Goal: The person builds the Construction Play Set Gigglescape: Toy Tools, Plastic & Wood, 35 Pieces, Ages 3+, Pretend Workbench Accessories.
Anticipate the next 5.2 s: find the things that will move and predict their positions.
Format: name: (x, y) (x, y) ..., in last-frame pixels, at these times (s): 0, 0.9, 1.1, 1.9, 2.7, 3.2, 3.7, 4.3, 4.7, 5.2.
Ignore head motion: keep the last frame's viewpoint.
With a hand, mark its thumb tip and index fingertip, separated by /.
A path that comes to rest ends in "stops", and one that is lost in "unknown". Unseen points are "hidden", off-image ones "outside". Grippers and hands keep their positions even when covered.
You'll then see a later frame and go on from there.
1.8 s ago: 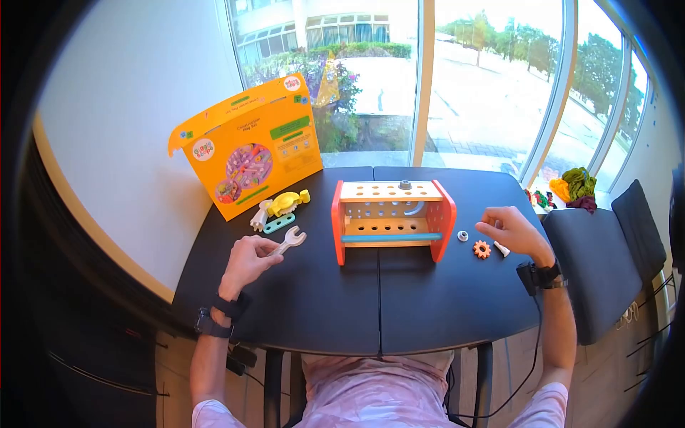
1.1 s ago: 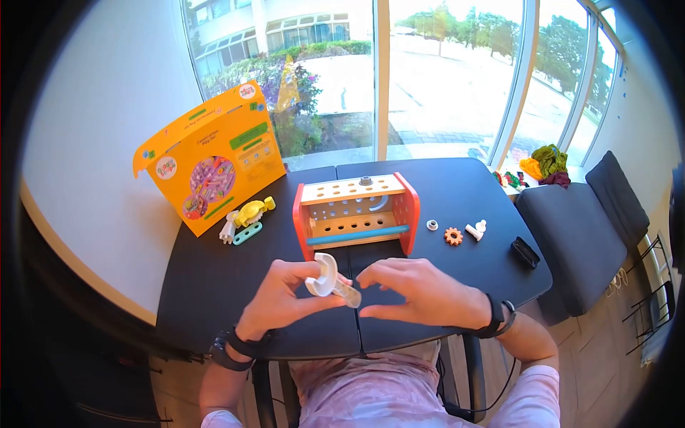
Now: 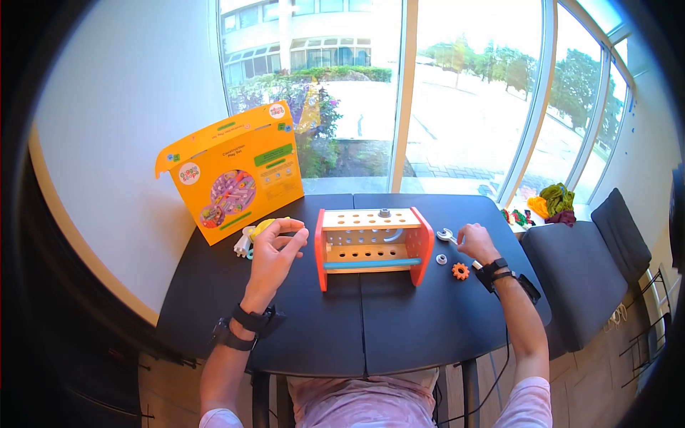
orange gear: (460, 271) (460, 271) (460, 271) (460, 271) (460, 271) (443, 312) (418, 325) (358, 299) (347, 277) (345, 268)
long white bolt: (477, 265) (477, 265) (477, 265) (477, 273) (457, 294) (460, 311) (455, 290) (414, 291) (378, 294) (350, 274)
left hand: (305, 232)/(302, 228) (314, 283)/(311, 264) (316, 286)/(311, 266) (256, 259)/(254, 252) (356, 329)/(344, 323) (439, 312)/(444, 288) (418, 319)/(419, 310) (349, 299)/(350, 291) (337, 281)/(338, 272) (337, 271)/(337, 263)
right hand: (459, 246)/(461, 242) (410, 268)/(410, 249) (410, 273)/(413, 251) (480, 278)/(480, 272) (460, 301)/(448, 287) (465, 315)/(451, 307) (465, 297)/(456, 288) (432, 278)/(424, 286) (384, 301)/(390, 296) (347, 286)/(359, 277)

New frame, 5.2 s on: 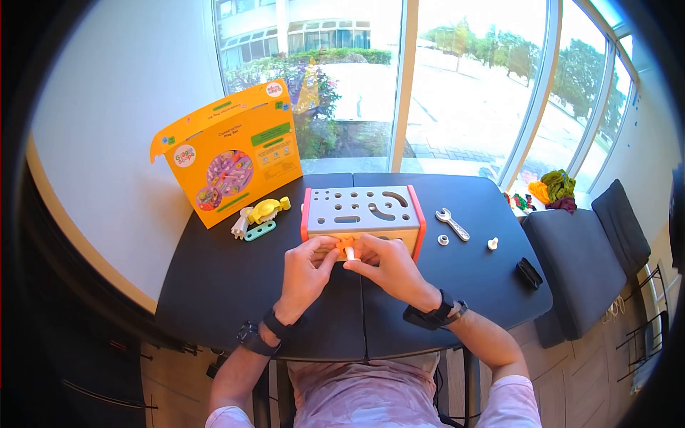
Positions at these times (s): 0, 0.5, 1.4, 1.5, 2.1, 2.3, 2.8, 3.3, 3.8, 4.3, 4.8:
short white bolt: (492, 244) (492, 244) (492, 244) (492, 244) (490, 244) (490, 244) (441, 206) (408, 209) stops
left hand: (337, 251)/(336, 242) (315, 232)/(314, 213) (314, 238)/(321, 214) (314, 239)/(321, 215) (314, 239)/(321, 215) (314, 239)/(321, 214) (319, 243)/(322, 219) stops
right hand: (347, 266)/(359, 257) (341, 261)/(349, 221) (358, 270)/(371, 255) (365, 271)/(385, 263) (479, 225)/(477, 218) (495, 247)/(490, 242) (438, 216)/(439, 200) (407, 215)/(408, 201) (411, 208)/(410, 201) (400, 208)/(409, 203) (415, 207)/(410, 204)

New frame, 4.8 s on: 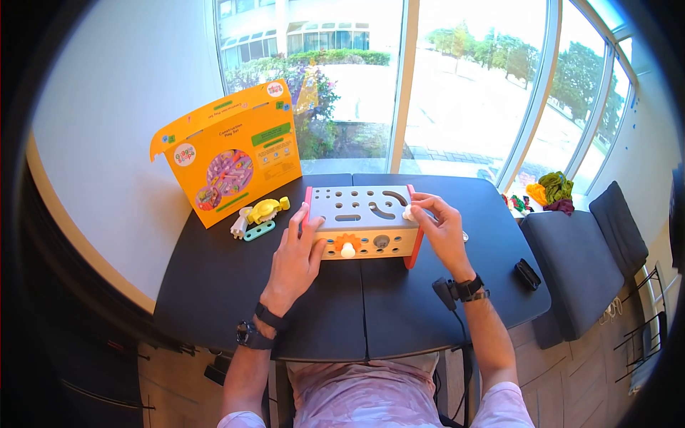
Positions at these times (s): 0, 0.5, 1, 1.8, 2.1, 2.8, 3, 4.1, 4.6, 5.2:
short white bolt: (409, 213) (407, 209) (407, 209) (406, 211) (407, 210) (399, 174) stops
yellow toy saw with grey mount: (261, 212) (261, 212) (261, 212) (261, 212) (261, 212) (261, 212) (261, 212) (312, 159) (318, 177) (323, 178)
right hand: (416, 207)/(411, 204) (404, 210)/(411, 201) (405, 213)/(413, 204) (409, 215)/(410, 204) (408, 214)/(410, 206) (406, 231)/(409, 202) stops

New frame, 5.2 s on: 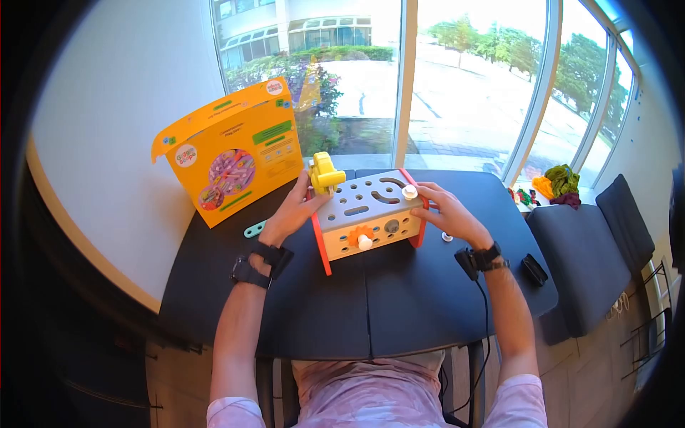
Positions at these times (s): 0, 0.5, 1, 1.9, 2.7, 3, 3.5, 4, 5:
yellow toy saw with grey mount: (323, 174) (337, 173) (342, 169) (341, 169) (341, 169) (341, 169) (341, 169) (339, 185) (340, 169)
teal strip with three holes: (256, 229) (256, 229) (256, 229) (261, 226) (341, 209) stops
left hand: (330, 193)/(325, 171) (330, 197)/(324, 187) (333, 194)/(325, 187) (256, 238)/(253, 229) (324, 218)/(327, 209) (332, 218)/(335, 207) (328, 221)/(329, 204) (331, 239)/(307, 189) (326, 221)/(321, 205)
right hand: (412, 212)/(410, 187) (408, 191)/(402, 168) (406, 183)/(403, 164) (437, 188)/(435, 171) (375, 218)/(366, 204) (372, 218)/(366, 207) (385, 198)/(379, 182) (390, 220)/(373, 206) (385, 221)/(369, 202)

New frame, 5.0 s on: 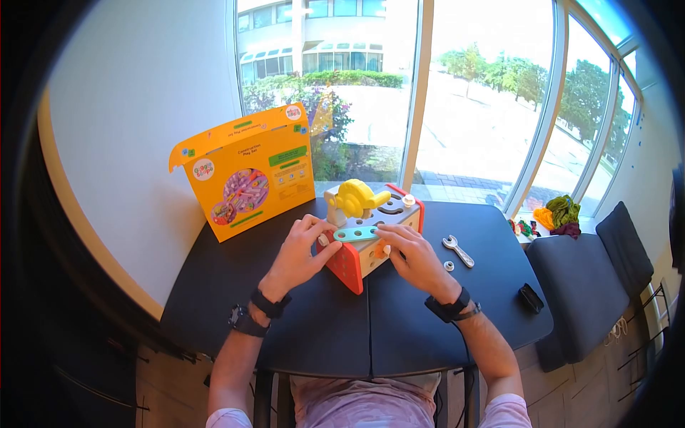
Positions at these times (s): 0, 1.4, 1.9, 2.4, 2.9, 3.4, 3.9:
teal strip with three holes: (356, 233) (357, 233) (357, 240) (328, 253) (354, 239) stops
left hand: (338, 247)/(334, 231) (352, 261)/(327, 216) (341, 248)/(340, 235) (311, 248)/(315, 241) (340, 245)/(339, 232) (347, 250)/(341, 233) (350, 255)/(341, 233)
right hand: (393, 250)/(379, 232) (403, 242)/(390, 201) (401, 238)/(386, 199) (399, 256)/(385, 237) (383, 247)/(378, 232) stops

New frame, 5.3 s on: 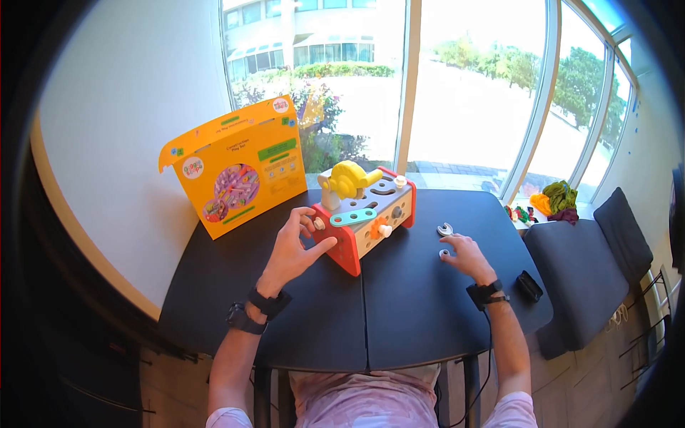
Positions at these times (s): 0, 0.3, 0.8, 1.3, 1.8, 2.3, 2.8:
grey toy wrench: (447, 232) (447, 232) (447, 232) (447, 232) (451, 253) (441, 256) (414, 241)
small grey nut: (444, 253) (437, 256) (397, 261) (376, 261) stops
left hand: (334, 243)/(317, 214) (326, 248)/(308, 222) (332, 261)/(321, 249) (335, 281)/(326, 273) stops
right hand: (444, 255)/(443, 245) (441, 259)/(436, 252) (404, 265)/(395, 258) (418, 249)/(406, 243) (459, 241)/(452, 234) (458, 247)/(450, 240) (422, 253)/(422, 249)

